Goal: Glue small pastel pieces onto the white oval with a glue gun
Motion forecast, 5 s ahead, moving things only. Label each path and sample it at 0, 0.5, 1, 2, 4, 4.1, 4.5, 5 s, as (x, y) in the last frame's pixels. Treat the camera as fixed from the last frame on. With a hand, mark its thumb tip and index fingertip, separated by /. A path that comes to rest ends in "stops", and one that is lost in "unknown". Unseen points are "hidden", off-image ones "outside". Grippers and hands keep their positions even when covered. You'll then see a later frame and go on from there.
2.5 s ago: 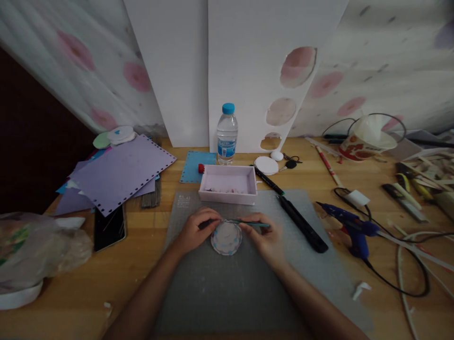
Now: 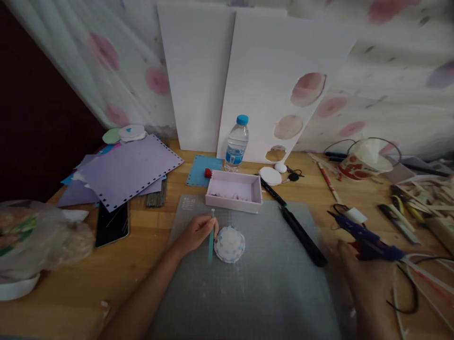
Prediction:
teal tweezers: (211, 238) (213, 243) (216, 246) (215, 246) (214, 243) (215, 242) (250, 276) (275, 244)
blue hot glue gun: (369, 242) (287, 218) (261, 219) (260, 220) (351, 236) stops
small pastel piece: (213, 211) (218, 214) (223, 218) (224, 219) (214, 214) (210, 213) (237, 234) (259, 221)
left hand: (216, 219)/(214, 237) (221, 223)/(215, 240) (225, 229)/(215, 241) (225, 230)/(214, 241) (218, 222)/(217, 241) (217, 219)/(219, 240) (246, 240)/(249, 265) (296, 330)/(307, 295)
right hand: (339, 239)/(351, 247) (277, 219)/(288, 213) (258, 223)/(263, 216) (258, 224)/(261, 216) unknown

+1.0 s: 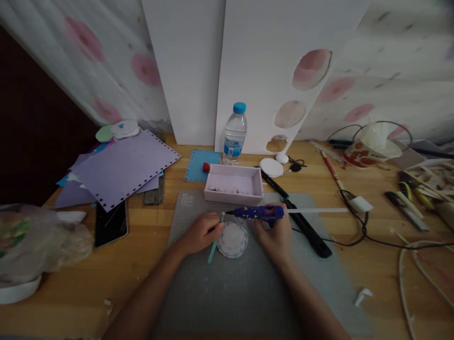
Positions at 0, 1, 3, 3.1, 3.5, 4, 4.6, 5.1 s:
teal tweezers: (216, 242) (215, 242) (214, 239) (214, 239) (251, 273) (277, 239) (275, 223) (274, 221)
blue hot glue gun: (262, 213) (261, 214) (356, 226) stops
small pastel piece: (223, 213) (224, 214) (213, 210) (208, 209) (237, 230) (260, 216) (251, 219) (250, 217)
left hand: (224, 225)/(215, 237) (225, 225)/(214, 237) (217, 218)/(217, 237) (216, 216)/(219, 236) (246, 237)/(250, 262) (300, 326)/(312, 290) (303, 329)/(316, 287) (289, 314)/(304, 272)

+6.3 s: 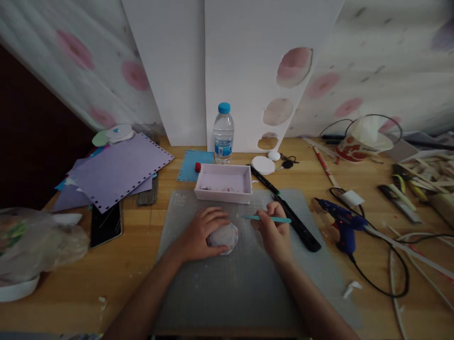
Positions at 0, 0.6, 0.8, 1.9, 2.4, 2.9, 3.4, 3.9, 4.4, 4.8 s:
teal tweezers: (268, 218) (255, 227) (253, 228) (252, 228) (252, 227) (251, 228) (270, 221) (267, 223) (267, 214) (243, 199)
small pastel piece: (238, 216) (227, 226) (227, 226) (228, 226) (228, 225) (228, 225) hidden hidden hidden hidden
left hand: (228, 250)/(231, 223) (227, 247)/(221, 222) (227, 246)/(223, 222) (227, 245)/(224, 222) (227, 245)/(223, 222) (227, 245)/(224, 223) (220, 242)/(217, 203) (201, 215)/(207, 210) (200, 214)/(207, 215) (201, 216)/(206, 216)
right hand: (260, 210)/(269, 215) (247, 220)/(256, 225) (246, 222)/(255, 228) (244, 223)/(253, 228) (245, 222)/(253, 226) (243, 224)/(251, 228) (261, 214)/(268, 216) (258, 217)/(263, 218) (255, 213)/(255, 210) (230, 199)/(231, 199)

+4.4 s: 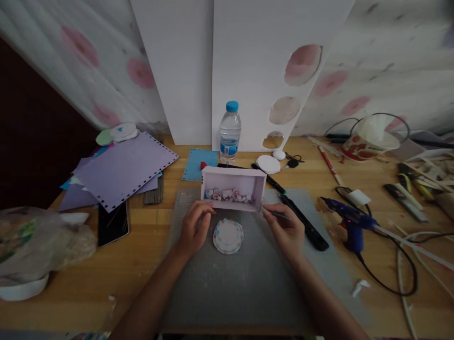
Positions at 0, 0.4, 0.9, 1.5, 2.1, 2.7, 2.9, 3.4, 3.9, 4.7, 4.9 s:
teal tweezers: (277, 213) (253, 199) (235, 196) (227, 196) (242, 193) (249, 196) (252, 198) (259, 201) (250, 212) (245, 217) (245, 216)
small pastel piece: hidden hidden hidden hidden hidden hidden hidden (235, 197) (224, 209) (220, 214) (220, 214)
left hand: (209, 214)/(215, 214) (210, 215)/(215, 215) (209, 216)/(215, 216) (209, 215)/(215, 216) (208, 215)/(215, 216) (206, 214)/(210, 209) (205, 214)/(210, 209) (209, 213)/(213, 199) (202, 207)/(209, 207) (217, 216)/(218, 218) (216, 215)/(218, 219)
right hand: (265, 213)/(265, 209) (239, 198)/(241, 198) (232, 195)/(232, 197) (221, 197)/(219, 198) (234, 193)/(235, 193) (223, 199)/(218, 204) (226, 197)/(223, 201) (251, 200)/(258, 202) (247, 210)/(253, 214) (241, 216)/(246, 218) (242, 215)/(248, 217)

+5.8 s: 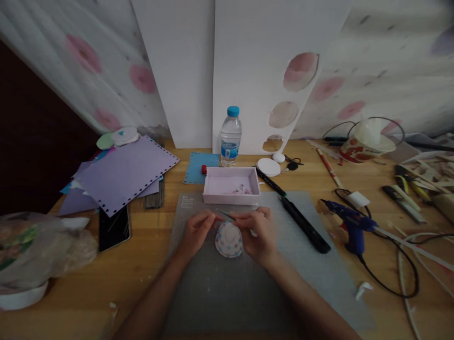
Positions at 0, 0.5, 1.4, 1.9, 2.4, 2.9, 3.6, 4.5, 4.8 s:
teal tweezers: (230, 217) (219, 214) (214, 211) (233, 222) (241, 227) (242, 226) (240, 227) (205, 234) (208, 235)
blue hot glue gun: (353, 221) (353, 221) (353, 221) (353, 221) (353, 221) (353, 221) (353, 221) (353, 221) (331, 221)
small pastel piece: (220, 212) (213, 208) (208, 210) (214, 215) (221, 221) (221, 220) (224, 223) (207, 207) (212, 211)
left hand: (213, 215)/(221, 223) (203, 211)/(207, 225) (169, 201)/(170, 222) (208, 213)/(213, 217) (217, 220)/(222, 219) (219, 220)/(224, 220) (219, 220)/(224, 226) (207, 218)/(207, 231) (211, 223)/(209, 236)
right hand: (238, 221)/(234, 226) (229, 227)/(219, 231) (215, 210)/(212, 213) (238, 221)/(240, 226) (240, 226)/(243, 228) (242, 225)/(245, 228) (242, 226)/(243, 233) unknown

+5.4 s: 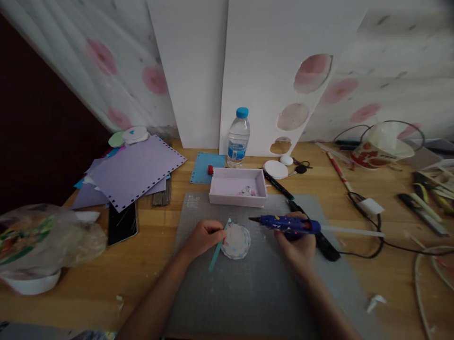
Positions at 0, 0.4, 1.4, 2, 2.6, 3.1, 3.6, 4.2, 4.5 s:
teal tweezers: (219, 247) (220, 249) (221, 252) (220, 252) (220, 253) (219, 254) (225, 245) (259, 254) (292, 231)
blue hot glue gun: (291, 226) (283, 226) (275, 230) (272, 231) (322, 231) (360, 231) (365, 232) stops
small pastel piece: (229, 220) (232, 223) (233, 227) (233, 227) (232, 228) (231, 227) (227, 215) (250, 219) (265, 216)
left hand: (224, 234)/(222, 245) (225, 236)/(221, 247) (226, 240)/(216, 246) (227, 241)/(215, 246) (227, 242)/(218, 249) (226, 241)/(220, 250) (226, 230)/(224, 242) (256, 231)/(249, 246) (248, 230)/(247, 230)
right hand: (277, 227)/(284, 222) (273, 230)/(278, 224) (268, 233)/(273, 228) (268, 233)/(272, 229) unknown

